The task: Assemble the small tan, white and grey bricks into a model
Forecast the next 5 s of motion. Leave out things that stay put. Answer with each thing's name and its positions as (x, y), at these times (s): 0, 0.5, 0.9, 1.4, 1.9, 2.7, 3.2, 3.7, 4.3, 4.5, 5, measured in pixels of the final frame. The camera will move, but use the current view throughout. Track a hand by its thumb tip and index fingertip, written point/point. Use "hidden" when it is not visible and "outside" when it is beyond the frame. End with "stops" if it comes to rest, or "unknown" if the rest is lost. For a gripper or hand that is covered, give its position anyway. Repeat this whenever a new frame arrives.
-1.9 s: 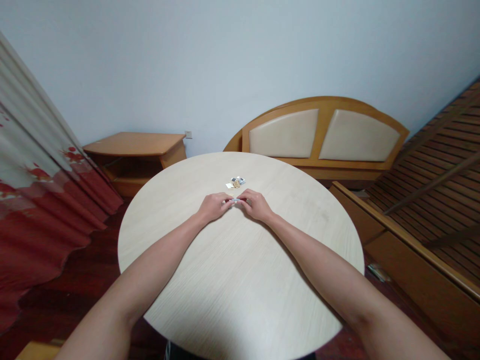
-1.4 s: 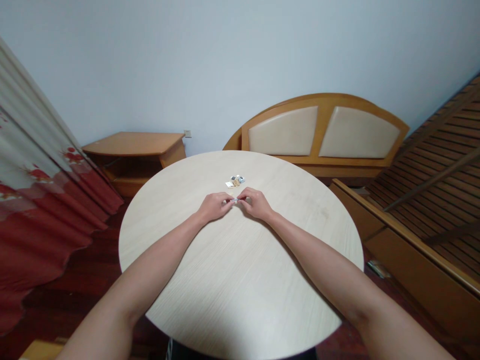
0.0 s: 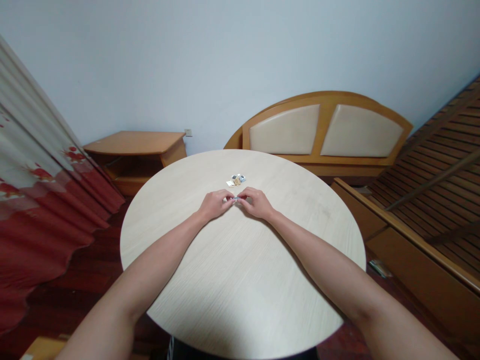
right hand: (237, 200)/(237, 200) (237, 197)/(236, 199) (238, 195)/(238, 200) (239, 194)/(240, 202) (237, 198)/(238, 202) (238, 198)/(239, 199) (237, 196)/(239, 200) (238, 196)/(239, 200) (239, 197)/(237, 198) (239, 197)/(237, 198) (245, 192)/(242, 193)

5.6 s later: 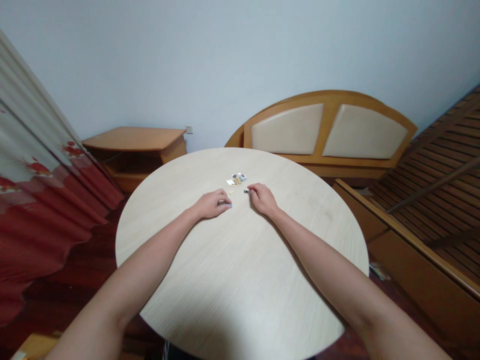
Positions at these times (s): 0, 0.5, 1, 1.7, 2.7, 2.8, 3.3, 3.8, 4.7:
grey flat brick: (243, 178) (242, 178) (264, 186) (244, 194) (235, 198) stops
left hand: (229, 206)/(231, 206) (222, 197)/(229, 199) (223, 198)/(229, 199) (230, 200)/(232, 195) (234, 200)/(232, 200) stops
right hand: (252, 191)/(246, 190) (251, 188)/(245, 177) (268, 190)/(264, 190) (249, 193)/(243, 187) (238, 198)/(236, 200) (238, 198)/(236, 200) (240, 197)/(237, 199) (240, 198)/(237, 195) (239, 195)/(235, 193)

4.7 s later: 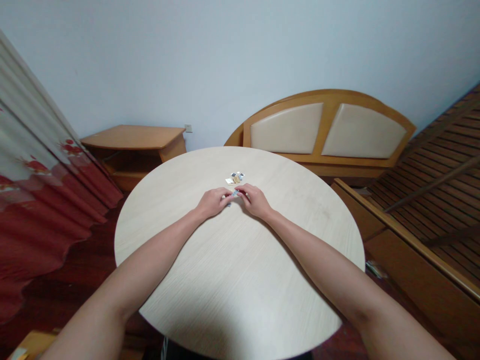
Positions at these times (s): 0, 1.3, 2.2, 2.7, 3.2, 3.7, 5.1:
grey flat brick: (235, 194) (232, 193) (234, 193) (235, 194) (232, 196) (230, 203) (228, 204)
left hand: (233, 197)/(233, 197) (231, 195)/(232, 192) (230, 193)/(233, 196) (231, 194)/(233, 196) (230, 196)/(232, 197) (227, 203)/(227, 202) (225, 192)/(225, 201)
right hand: (238, 193)/(234, 192) (234, 196)/(234, 195) (237, 193)/(235, 198) (238, 194)/(237, 200) (236, 196)/(235, 200) (232, 206)/(233, 204) (243, 190)/(238, 185)

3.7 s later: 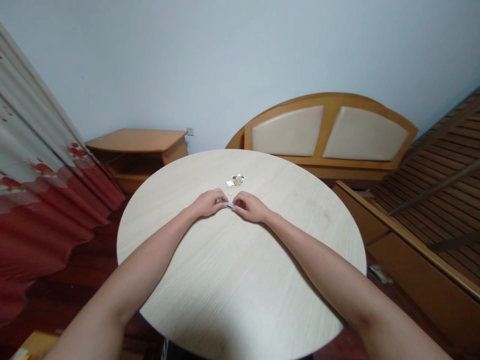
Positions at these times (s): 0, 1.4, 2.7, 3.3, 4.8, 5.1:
tan flat brick: (237, 182) (237, 182) (235, 181) (233, 197) stops
left hand: (227, 205)/(228, 204) (226, 194)/(225, 203) (225, 194)/(225, 203) (233, 199)/(233, 197) (232, 199)/(233, 194) (231, 198)/(232, 193)
right hand: (233, 209)/(234, 207) (244, 193)/(238, 187) (239, 186)/(233, 181) (234, 200)/(231, 196) (236, 198)/(234, 195) (236, 197)/(234, 193)

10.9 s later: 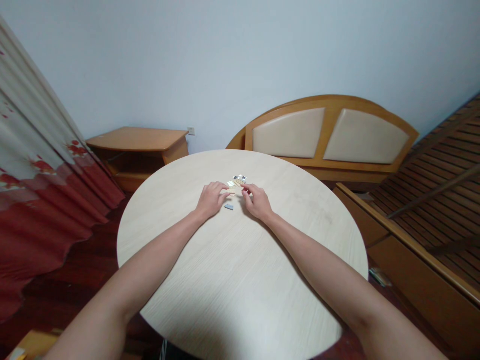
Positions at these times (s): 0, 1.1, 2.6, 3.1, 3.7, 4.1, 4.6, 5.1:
white flat brick: hidden (238, 190) (261, 187) (259, 187) (236, 195) stops
right hand: (243, 192)/(238, 187) (241, 199)/(236, 187) (265, 190)/(262, 188) (265, 187)/(263, 186) (239, 197)/(234, 196) (237, 197)/(236, 196) stops

